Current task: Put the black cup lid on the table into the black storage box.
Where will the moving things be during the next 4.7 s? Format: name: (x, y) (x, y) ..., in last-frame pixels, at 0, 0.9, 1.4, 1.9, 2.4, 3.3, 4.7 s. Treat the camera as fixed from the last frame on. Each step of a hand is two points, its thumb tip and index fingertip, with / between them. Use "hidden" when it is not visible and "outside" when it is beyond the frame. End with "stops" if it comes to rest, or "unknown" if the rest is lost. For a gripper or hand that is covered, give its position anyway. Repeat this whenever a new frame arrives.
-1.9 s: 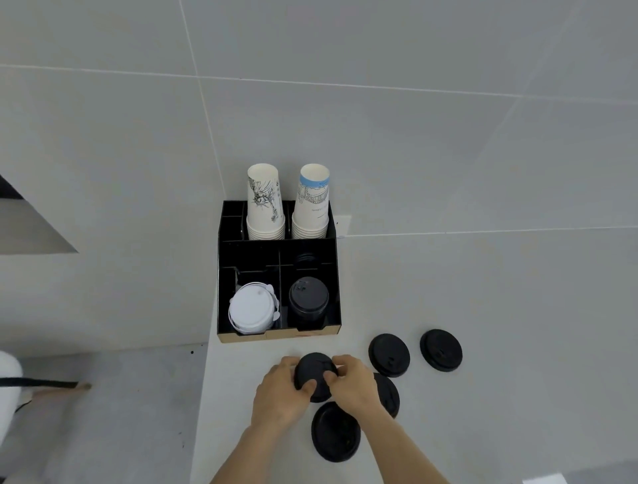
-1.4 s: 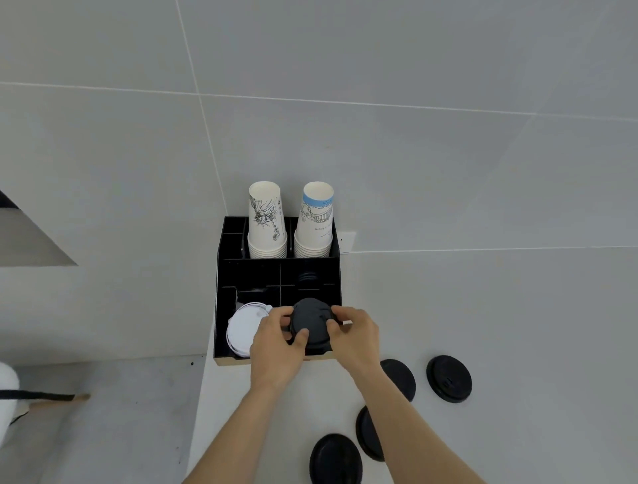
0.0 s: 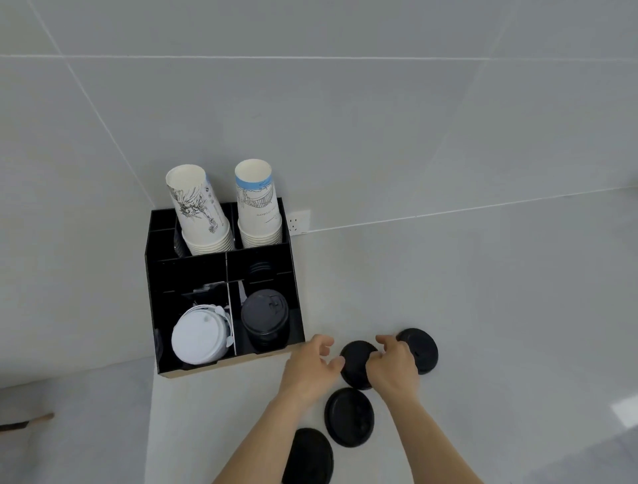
black cup lid: (358, 363) (269, 296) (262, 309) (263, 310) (262, 315) (262, 315) hidden
black cup lid: (349, 416) (349, 416) (349, 416) (349, 416) (349, 416) (323, 365) (262, 312)
left hand: (343, 356)/(333, 337) (260, 299)/(252, 287) (258, 316)/(241, 302) (257, 321)/(243, 299) (298, 361)/(296, 347) (310, 366)/(306, 345) (257, 318)/(239, 303)
right hand: (378, 354)/(378, 338) (296, 288)/(287, 279) (278, 310)/(279, 291) (283, 309)/(285, 291) (350, 364)/(349, 355) (349, 357)/(347, 353) (283, 308)/(284, 291)

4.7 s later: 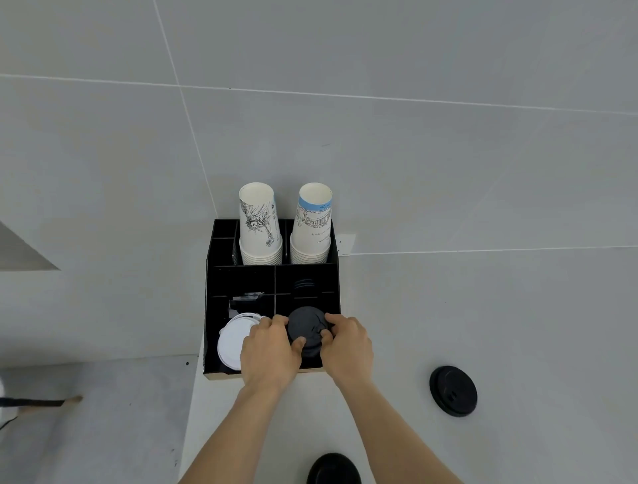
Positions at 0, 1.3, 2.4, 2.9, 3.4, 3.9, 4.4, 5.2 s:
black cup lid: (334, 472) (333, 459) (306, 328) (309, 326) (308, 326) (308, 326) (308, 326) hidden
black cup lid: (453, 390) (453, 390) (453, 390) (453, 390) (454, 390) (455, 389) (413, 339) (307, 321)
left hand: (302, 334)/(285, 316) (325, 458)/(316, 431) (306, 337)/(295, 312) (308, 334)/(299, 307) (418, 343)/(414, 326) (462, 401)/(449, 373) (412, 342)/(400, 324) (297, 324)/(289, 313)
right hand: (328, 327)/(329, 311) (351, 454)/(351, 453) (327, 327)/(321, 312) (334, 320)/(332, 309) (446, 359)/(447, 350) (476, 401)/(481, 380) (441, 340)/(438, 332) (322, 319)/(323, 305)

